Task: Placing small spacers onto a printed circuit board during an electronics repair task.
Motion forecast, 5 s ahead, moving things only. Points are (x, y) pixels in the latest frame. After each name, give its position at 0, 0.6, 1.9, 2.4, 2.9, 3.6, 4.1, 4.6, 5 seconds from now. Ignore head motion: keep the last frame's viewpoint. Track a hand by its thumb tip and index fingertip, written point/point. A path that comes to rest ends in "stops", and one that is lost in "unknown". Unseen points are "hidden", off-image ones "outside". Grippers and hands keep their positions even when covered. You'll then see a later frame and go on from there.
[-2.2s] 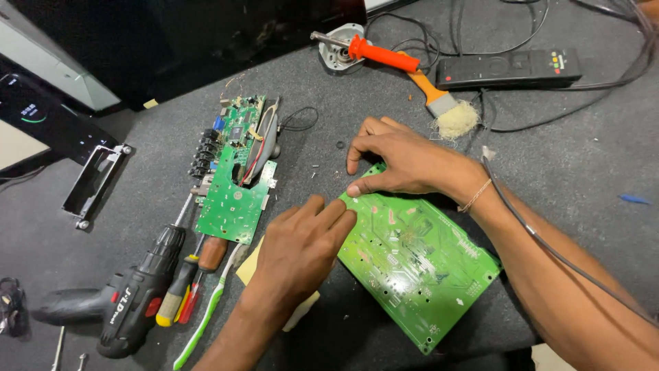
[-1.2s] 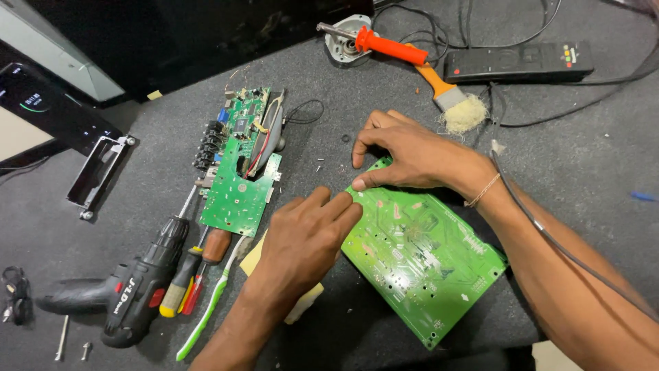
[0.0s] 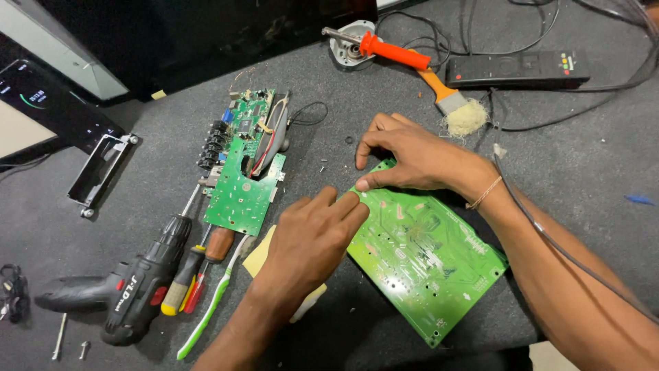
large light-green circuit board: (426, 253) (423, 253) (425, 253) (425, 254) (424, 254) (418, 252) (410, 252) stops
left hand: (345, 217)/(356, 220) (346, 218)/(356, 223) (348, 220)/(356, 225) (345, 217)/(354, 219) (345, 216)/(358, 219) (336, 194)/(336, 203) (330, 175)/(332, 165) stops
right hand: (357, 191)/(367, 168) (358, 191)/(366, 168) (359, 191)/(366, 168) (359, 191)/(367, 169) (360, 192)/(366, 168) (360, 192)/(364, 168) (356, 177)/(363, 164) (340, 181)/(343, 172) (342, 170)/(345, 166)

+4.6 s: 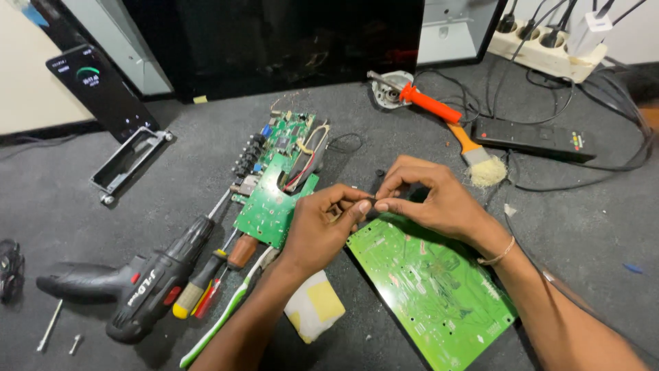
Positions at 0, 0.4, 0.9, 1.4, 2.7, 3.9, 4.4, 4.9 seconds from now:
blade with yellow taped handle: (364, 202) (366, 197) (340, 220) (343, 221) (334, 214) (364, 212) (411, 186) (408, 174)
left hand: (367, 204)/(370, 197) (362, 203)/(367, 196) (356, 194)/(358, 188) (349, 189)/(349, 188) (338, 181)/(338, 181) (351, 193)/(353, 190) (503, 304)/(491, 321) unknown
right hand: (376, 208)/(380, 200) (380, 198)/(382, 195) (385, 192)/(386, 187) (394, 179)/(397, 178) (386, 186)/(394, 188) (363, 213)/(360, 198) (399, 179)/(388, 182) (397, 173)/(379, 198)

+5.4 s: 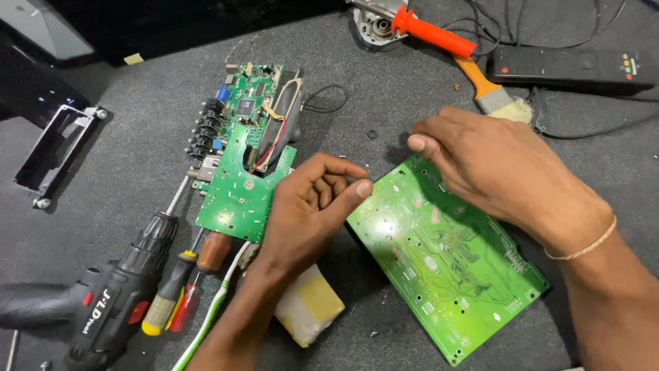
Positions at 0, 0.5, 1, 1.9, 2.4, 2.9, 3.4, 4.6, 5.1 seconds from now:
large light-green circuit board: (446, 258) (445, 263) (445, 260) (434, 251) stops
left hand: (369, 188)/(364, 180) (391, 218)/(384, 182) (384, 209)/(380, 179) (384, 201)/(380, 184) (383, 201)/(379, 187) stops
right hand: (413, 149)/(417, 142) (399, 159)/(407, 159) (406, 153)/(404, 146) (447, 217)/(430, 204) (433, 222)/(413, 209) (422, 222)/(419, 228) (420, 224)/(414, 230) (422, 222)/(415, 231) (426, 225)/(415, 230)

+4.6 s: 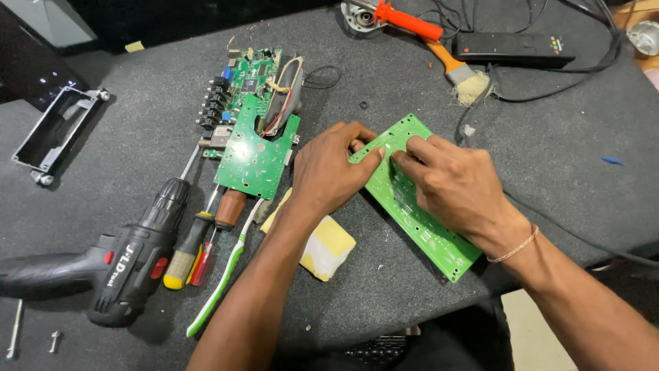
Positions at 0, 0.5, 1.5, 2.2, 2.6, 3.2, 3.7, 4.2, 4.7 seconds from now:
large light-green circuit board: (424, 197) (424, 197) (430, 198) (431, 197) (434, 196) (435, 206) stops
left hand: (378, 153)/(375, 142) (379, 153)/(375, 142) (379, 152)/(376, 142) (379, 153)/(375, 143) (379, 155)/(378, 140) (379, 161)/(377, 160) (378, 162)/(385, 149) stops
right hand: (415, 164)/(410, 173) (419, 167)/(409, 174) (421, 169)/(408, 172) (419, 169)/(404, 172) (436, 166)/(413, 159) (433, 181)/(415, 181) (416, 179)/(407, 182) (415, 180)/(406, 185) (411, 176)/(409, 187)

